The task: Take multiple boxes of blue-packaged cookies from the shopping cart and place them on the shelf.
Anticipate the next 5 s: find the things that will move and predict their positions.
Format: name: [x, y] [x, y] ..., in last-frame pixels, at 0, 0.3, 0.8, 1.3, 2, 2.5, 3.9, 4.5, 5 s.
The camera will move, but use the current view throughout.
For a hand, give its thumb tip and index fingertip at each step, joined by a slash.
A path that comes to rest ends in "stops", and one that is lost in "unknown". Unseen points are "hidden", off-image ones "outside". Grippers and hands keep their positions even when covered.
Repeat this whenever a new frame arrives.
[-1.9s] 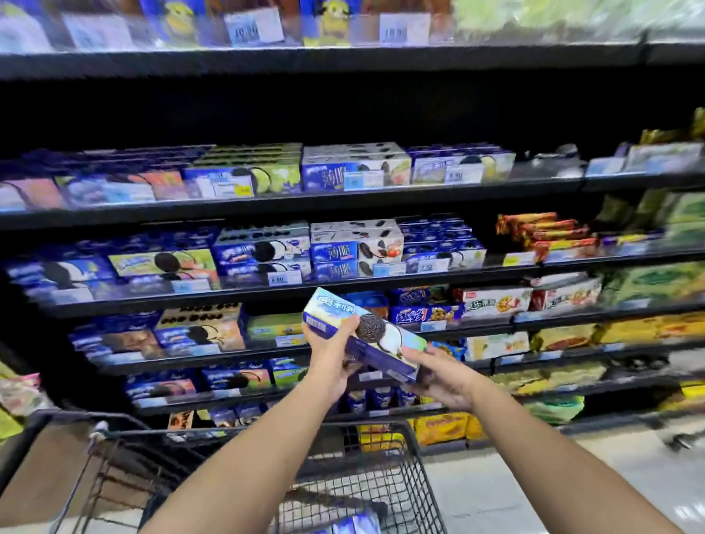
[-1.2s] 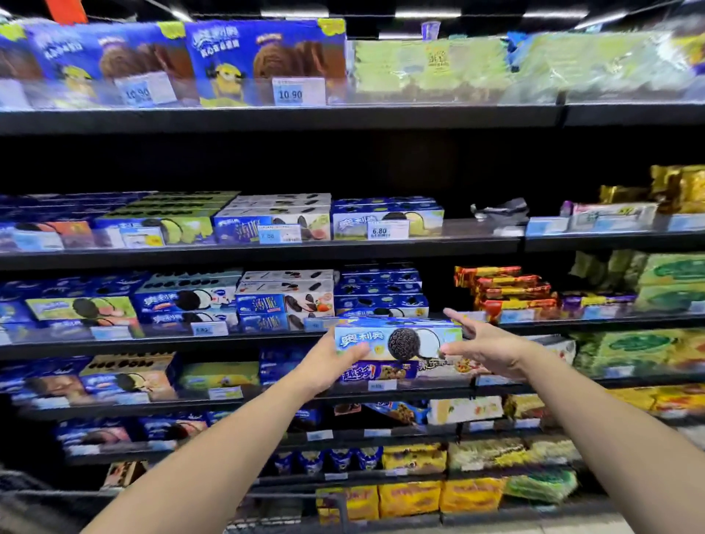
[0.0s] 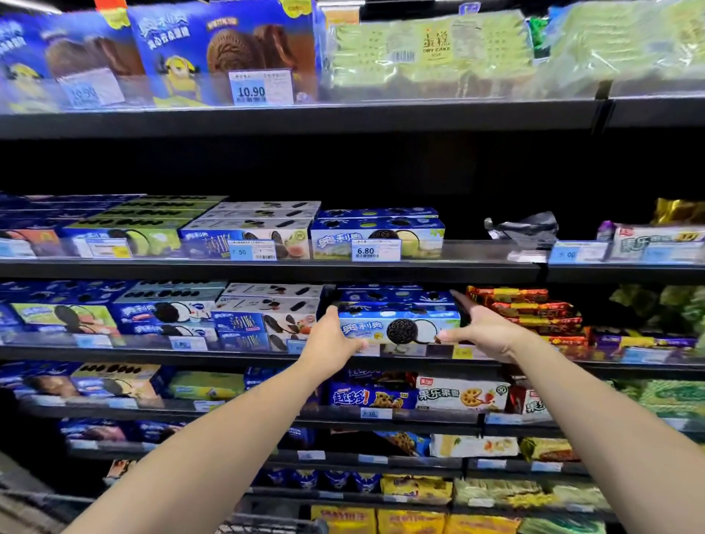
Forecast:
blue and white Oreo box: [399, 326] [393, 320] [379, 312] stops
blue and white Oreo box: hidden hidden hidden outside outside outside [256, 506] [377, 387] [395, 339]
left hand: [366, 344]/[345, 326] [357, 330]/[343, 328] [356, 338]/[359, 317] [269, 454]/[277, 436] outside outside [234, 452]/[227, 445] [339, 393]/[320, 375] [362, 349]/[344, 322]
right hand: [437, 340]/[446, 291] [426, 331]/[436, 289] [413, 322]/[426, 303] [350, 436]/[364, 417] outside outside outside/[307, 532] [416, 411]/[442, 354] [428, 354]/[435, 320]

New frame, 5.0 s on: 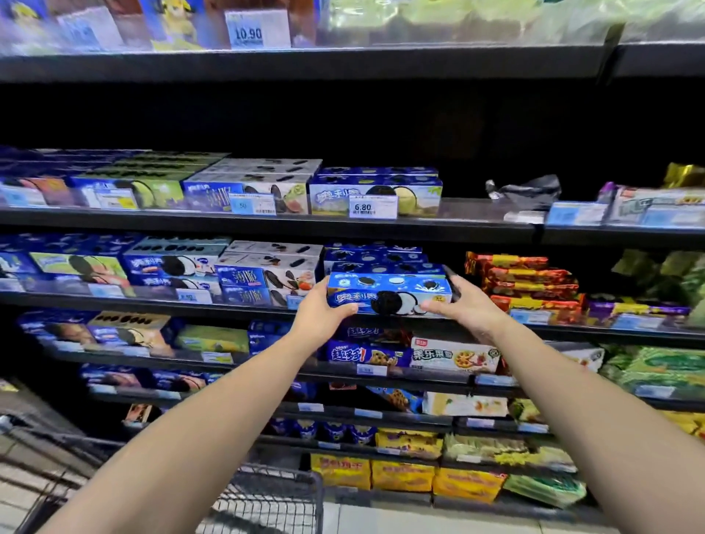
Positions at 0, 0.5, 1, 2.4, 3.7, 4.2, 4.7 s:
blue and white Oreo box: [389, 295] [387, 278] [374, 279] stops
left hand: [357, 304]/[342, 279] [353, 283]/[336, 279] [365, 310]/[369, 288] [204, 444]/[211, 428] outside outside [197, 519]/[201, 513]
right hand: [419, 308]/[430, 280] [412, 285]/[432, 249] [411, 290]/[412, 292] [255, 444]/[267, 420] outside outside outside/[236, 531]

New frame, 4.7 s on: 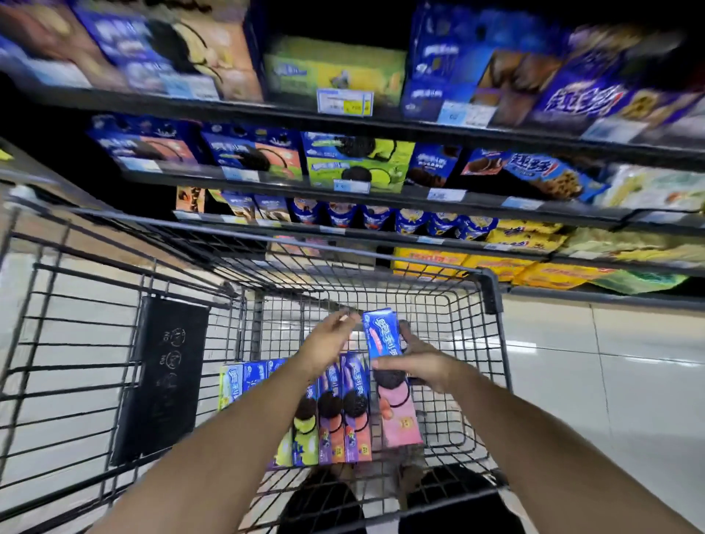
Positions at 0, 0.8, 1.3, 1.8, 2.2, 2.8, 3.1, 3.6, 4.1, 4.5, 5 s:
blue and pink Oreo box: [391, 377] [281, 4] hidden hidden hidden hidden hidden hidden hidden hidden hidden
left hand: [362, 316]/[349, 309] outside unknown
right hand: [372, 370]/[390, 324] [411, 82]/[386, 155] unknown

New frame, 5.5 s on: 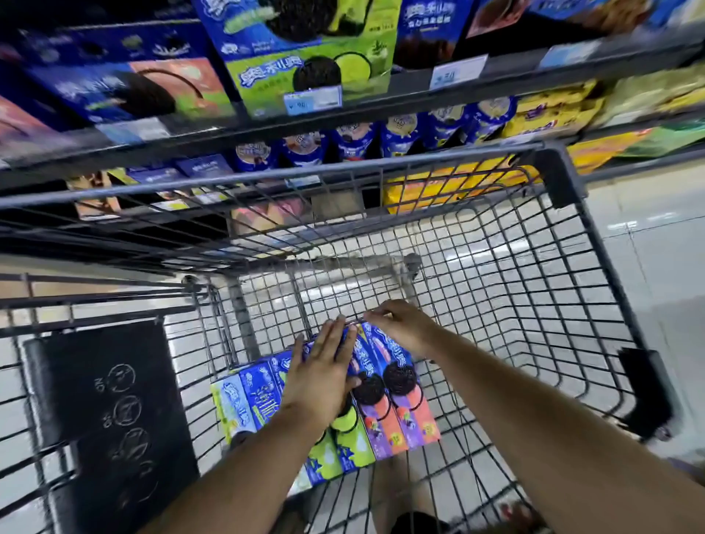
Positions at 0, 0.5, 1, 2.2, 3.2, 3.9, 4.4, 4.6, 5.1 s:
blue, purple and peach Oreo box: [402, 382] [408, 397] hidden hidden hidden hidden hidden hidden hidden
left hand: [358, 372]/[348, 321] [353, 377]/[356, 336] unknown
right hand: [361, 315]/[372, 324] [391, 399]/[407, 338] unknown

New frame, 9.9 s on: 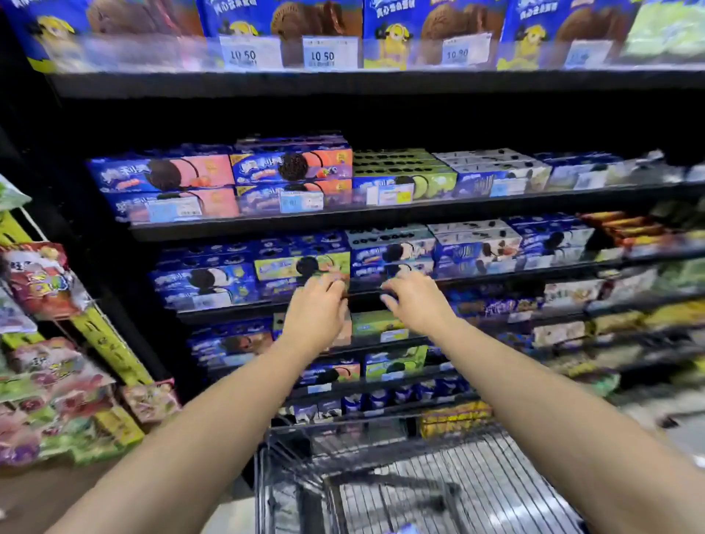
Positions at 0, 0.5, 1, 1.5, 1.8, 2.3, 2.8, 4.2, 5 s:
blue and green Oreo box: hidden outside outside outside outside [427, 454] [390, 298] [427, 146] [413, 144]
left hand: [343, 301]/[340, 290] [378, 481]/[372, 470] outside/[380, 527] outside/[382, 527] outside/[379, 524] [410, 412]/[403, 399] [356, 264]/[332, 268] [384, 165]/[370, 152] [414, 197]/[408, 191]
right hand: [382, 295]/[383, 287] [412, 487]/[413, 471] outside/[401, 516] outside/[402, 522] outside [404, 443]/[392, 413] [420, 313]/[413, 320] [445, 158]/[447, 133] [454, 175]/[459, 162]

